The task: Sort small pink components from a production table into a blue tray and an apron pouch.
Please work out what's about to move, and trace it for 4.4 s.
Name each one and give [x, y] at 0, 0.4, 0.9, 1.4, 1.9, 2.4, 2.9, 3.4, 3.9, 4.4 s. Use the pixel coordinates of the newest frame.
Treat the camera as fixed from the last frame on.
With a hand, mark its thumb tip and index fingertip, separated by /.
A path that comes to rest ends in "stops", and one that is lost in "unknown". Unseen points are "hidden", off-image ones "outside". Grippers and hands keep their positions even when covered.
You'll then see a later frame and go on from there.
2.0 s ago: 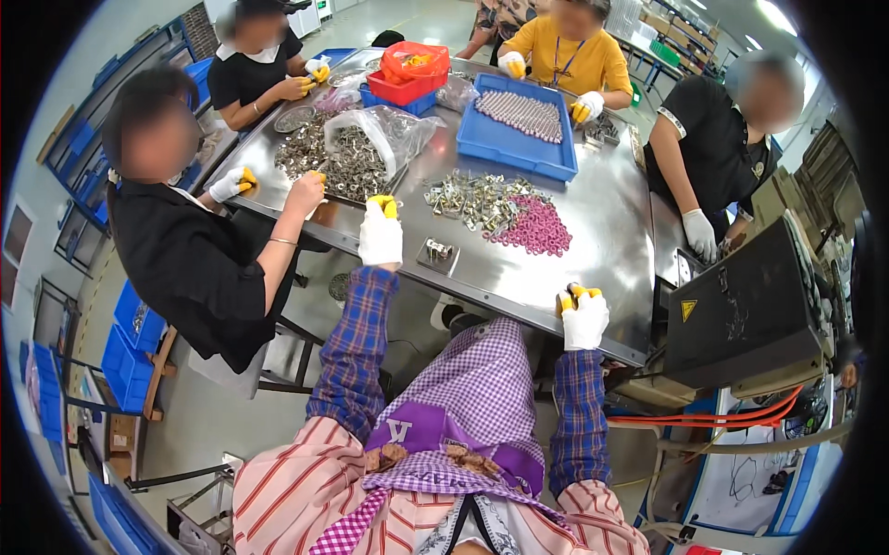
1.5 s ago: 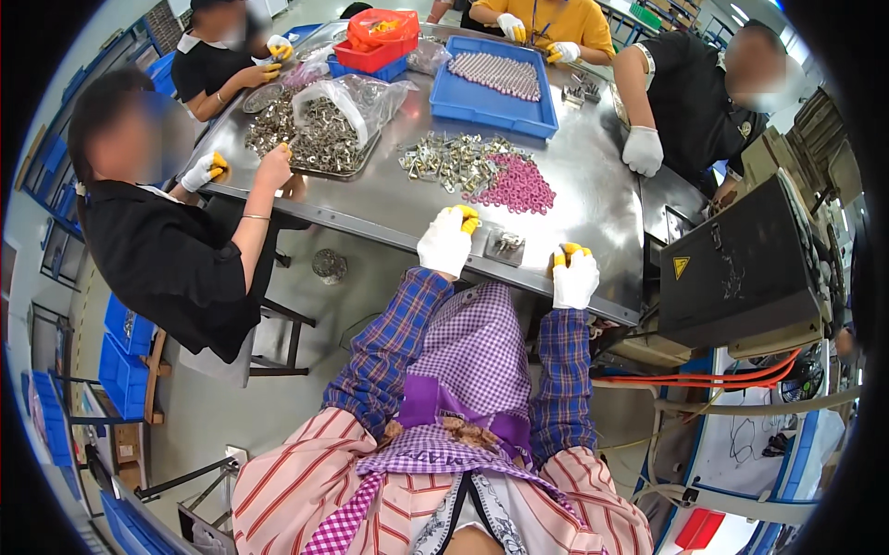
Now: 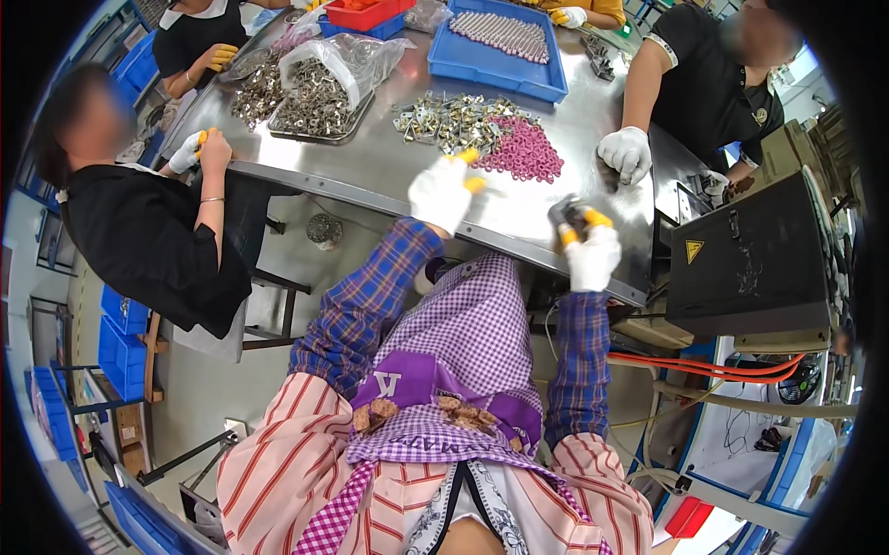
small metal assembly jig: [568, 218] [624, 194] [634, 187] hidden hidden hidden hidden hidden hidden hidden
left hand: [475, 181]/[471, 157] [441, 159]/[436, 145] [451, 172]/[449, 162] [501, 210]/[497, 201] [414, 104]/[410, 101] [417, 103]/[412, 98] [541, 281]/[548, 268] [557, 390]/[558, 385] [539, 392]/[544, 387] [545, 389]/[550, 384]
right hand: [568, 231]/[588, 213] [615, 200]/[632, 196] [624, 197]/[645, 196] [524, 217]/[532, 206] [528, 215]/[537, 208] [528, 215]/[536, 207] [480, 295]/[487, 287] [383, 326]/[388, 317] stops

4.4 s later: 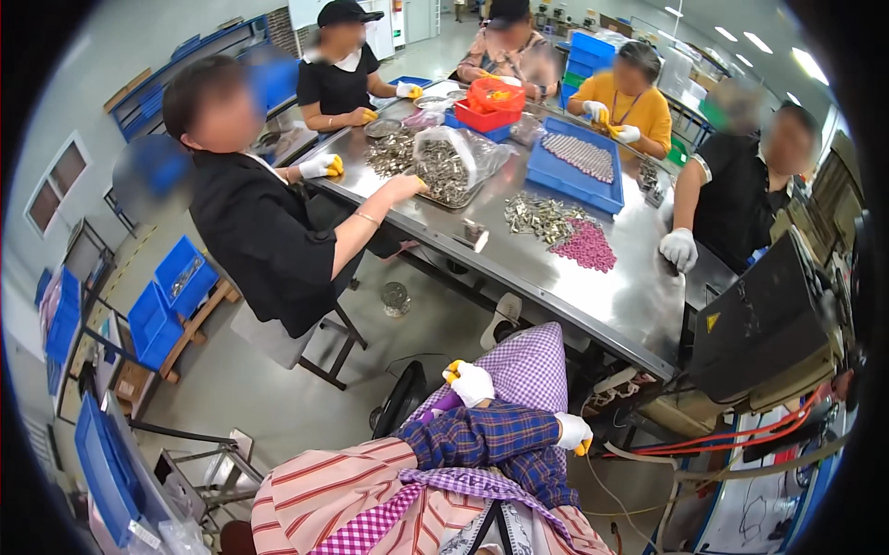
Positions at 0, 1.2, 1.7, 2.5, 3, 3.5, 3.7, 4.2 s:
small metal assembly jig: [474, 236] [474, 236] [474, 236] [474, 236] [474, 236] [474, 236] [488, 249] [584, 298]
left hand: [576, 453]/[581, 450] [563, 447]/[567, 444] [565, 446]/[569, 442] [574, 452]/[577, 451] [594, 432]/[597, 430] [478, 211]/[475, 205] [467, 225]/[462, 220] [541, 277]/[538, 271]
right hand: [444, 377]/[451, 373] [448, 374]/[452, 369] [451, 373]/[456, 368] [442, 381]/[445, 376] [441, 381]/[445, 375] [450, 373]/[452, 369] [482, 349]/[485, 340] [612, 305]/[618, 300]

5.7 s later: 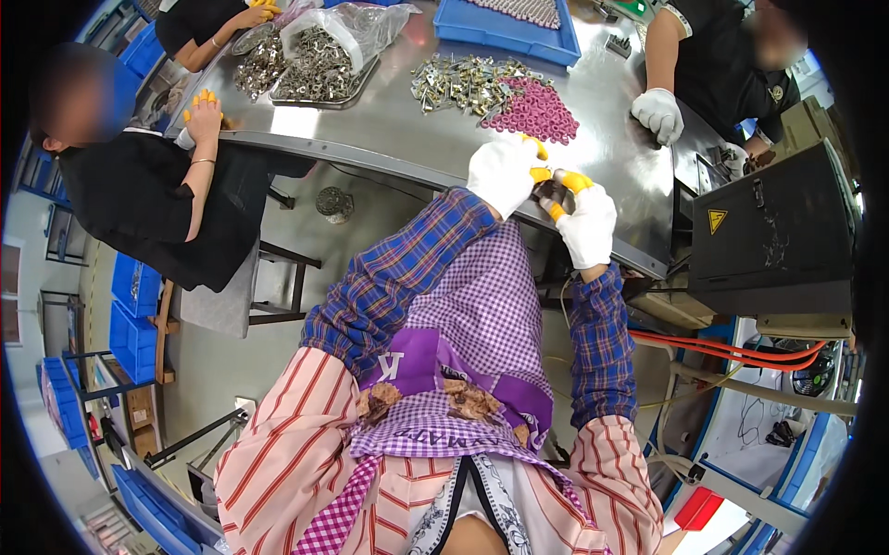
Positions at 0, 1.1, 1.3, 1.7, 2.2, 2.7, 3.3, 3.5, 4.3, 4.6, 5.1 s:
small metal assembly jig: [551, 194] [647, 155] hidden hidden hidden hidden hidden hidden hidden hidden hidden
left hand: [540, 172]/[535, 155] [506, 163]/[501, 151] [513, 164]/[509, 154] [512, 164]/[506, 151] [525, 177]/[521, 164] [526, 176]/[521, 168] [527, 176]/[519, 169] [522, 182]/[517, 168] [534, 182]/[529, 173] [529, 186]/[524, 175] [507, 200]/[512, 186]
right hand: [552, 204]/[562, 174] [639, 160]/[658, 158] [588, 148]/[602, 137] [553, 121]/[561, 112] [541, 184]/[551, 172] [550, 181]/[557, 173] [550, 178]/[559, 169] [549, 181]/[556, 174] [555, 151]/[562, 142] [562, 159]/[563, 154] [563, 161]/[566, 155]

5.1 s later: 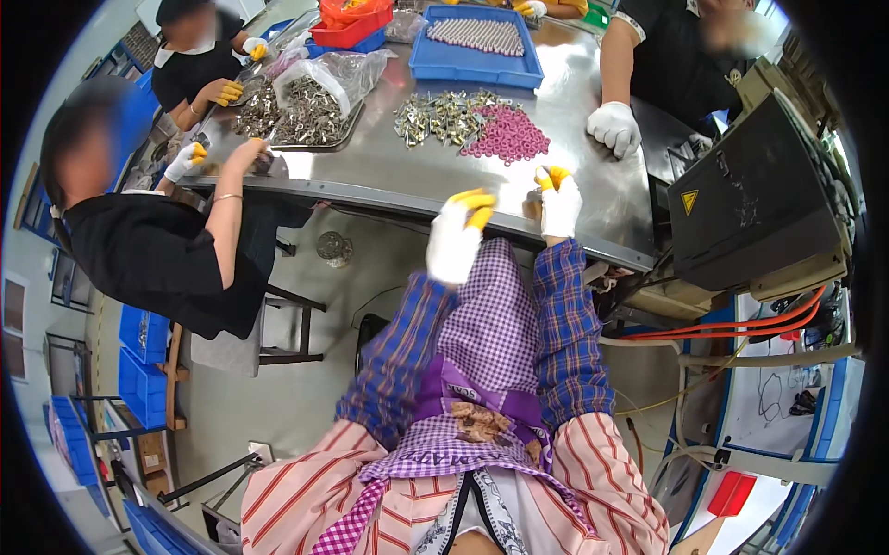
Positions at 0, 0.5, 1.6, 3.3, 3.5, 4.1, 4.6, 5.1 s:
small metal assembly jig: hidden [396, 179] [509, 200] [614, 170] [625, 169] [624, 165] hidden hidden
left hand: [491, 219]/[495, 205] [355, 159]/[348, 154] [474, 181]/[471, 175] outside/[541, 551] outside [354, 319]/[340, 310] [379, 341]/[359, 331] [378, 345]/[357, 337]
right hand: [540, 178]/[543, 172] [536, 181]/[541, 174] [521, 203]/[523, 192] [605, 176]/[621, 172] [613, 176]/[630, 169] [613, 169]/[634, 166] [638, 161]/[663, 164] [633, 164]/[655, 167]

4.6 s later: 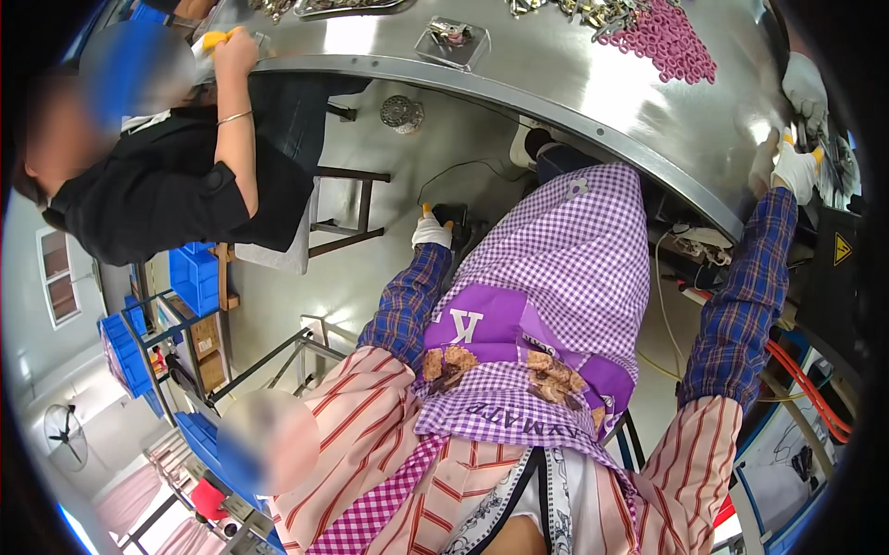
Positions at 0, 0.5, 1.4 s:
left hand: [450, 231]/[428, 216] [448, 234]/[425, 222] [443, 202]/[420, 188]
right hand: [789, 131]/[811, 150] [785, 132]/[802, 148] [667, 104]/[673, 86]

